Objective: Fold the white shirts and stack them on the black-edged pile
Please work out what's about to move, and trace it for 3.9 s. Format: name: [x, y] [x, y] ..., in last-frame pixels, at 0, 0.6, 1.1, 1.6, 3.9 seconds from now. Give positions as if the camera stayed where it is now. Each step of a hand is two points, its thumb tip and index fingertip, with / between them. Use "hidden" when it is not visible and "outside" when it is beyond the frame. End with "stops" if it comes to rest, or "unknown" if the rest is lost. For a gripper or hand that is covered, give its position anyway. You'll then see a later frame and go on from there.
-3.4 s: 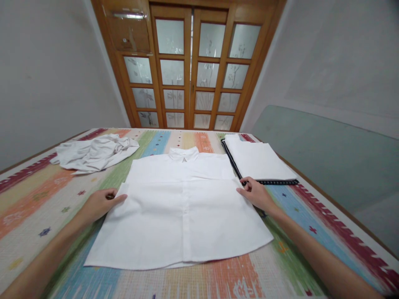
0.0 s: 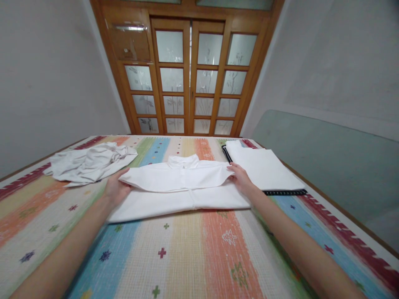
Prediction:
white collared shirt: [182, 188] [181, 189] [181, 189] [181, 189] [183, 196]
right hand: [227, 167]/[228, 161] [216, 200]/[210, 184] [210, 216]/[205, 197] [217, 213]/[209, 206] [251, 213]/[264, 220]

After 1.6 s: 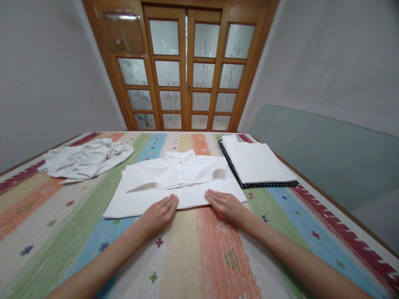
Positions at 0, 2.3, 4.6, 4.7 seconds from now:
white collared shirt: [178, 184] [179, 190] [183, 210] [182, 210]
right hand: [212, 205]/[205, 199] [244, 204]/[257, 211] [261, 225]/[272, 232] [260, 220]/[267, 221]

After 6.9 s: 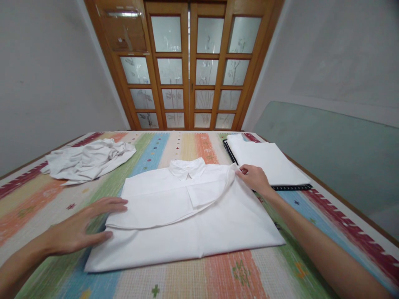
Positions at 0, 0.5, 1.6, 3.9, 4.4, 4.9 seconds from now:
white collared shirt: [186, 213] [186, 214] [184, 211] [183, 196] stops
left hand: [112, 233]/[125, 210] [115, 211]/[125, 206] [129, 188]/[123, 195] [112, 238]/[95, 254] unknown
right hand: [237, 171]/[239, 174] [238, 172]/[239, 173] [220, 194]/[218, 185] [256, 204]/[261, 211] [261, 208]/[267, 213] [256, 206]/[257, 201]

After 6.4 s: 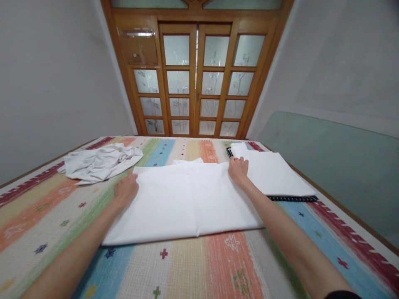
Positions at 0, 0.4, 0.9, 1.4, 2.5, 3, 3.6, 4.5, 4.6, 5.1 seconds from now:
left hand: [134, 176]/[131, 177] [136, 174]/[132, 174] [178, 188]/[178, 184] [180, 209]/[181, 193] [201, 237]/[203, 209] [201, 237]/[203, 210] [145, 176]/[139, 175] [133, 177]/[132, 178] [135, 178]/[134, 180] [158, 183]/[156, 177]
right hand: [234, 166]/[232, 162] [232, 168]/[230, 163] [189, 192]/[190, 181] [205, 214]/[203, 195] [212, 174]/[214, 167] [218, 170]/[220, 169] [230, 168]/[227, 167] [230, 167]/[229, 164] [231, 168]/[229, 163] [202, 175]/[203, 172]

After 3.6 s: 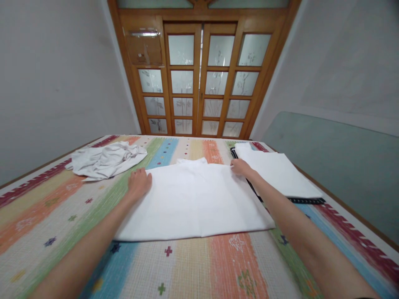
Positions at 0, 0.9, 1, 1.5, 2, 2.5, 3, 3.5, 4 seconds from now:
white collared shirt: [192, 199] [187, 198] [187, 198] [188, 198] [188, 198] [188, 198] [188, 198] [188, 198] [184, 194]
left hand: [149, 174]/[144, 173] [138, 175]/[137, 176] [140, 176]/[138, 178] [163, 181]/[161, 175] [209, 228]/[204, 199] [190, 227]/[187, 199] [192, 220]/[193, 196] [155, 208]/[158, 191] [153, 195]/[158, 182]
right hand: [234, 168]/[231, 167] [234, 167]/[233, 164] [235, 167]/[233, 163] [206, 174]/[207, 171] [212, 197]/[210, 184] [226, 224]/[223, 196] [219, 219]/[214, 197] [236, 216]/[233, 199] [198, 196]/[195, 183]

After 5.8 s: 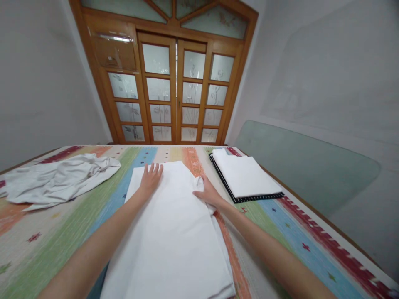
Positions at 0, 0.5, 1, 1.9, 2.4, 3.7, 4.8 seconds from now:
white collared shirt: [171, 226] [169, 231] [169, 234] [171, 228] [176, 228] [175, 224] [176, 224]
left hand: [160, 175]/[164, 166] [131, 198]/[123, 187] [140, 214]/[133, 195] [125, 190]/[123, 188] unknown
right hand: [194, 192]/[199, 174] [194, 189]/[198, 172] [196, 202]/[190, 190] [206, 176]/[204, 168] [209, 175]/[207, 168] [199, 184]/[208, 187] [211, 187]/[213, 175]

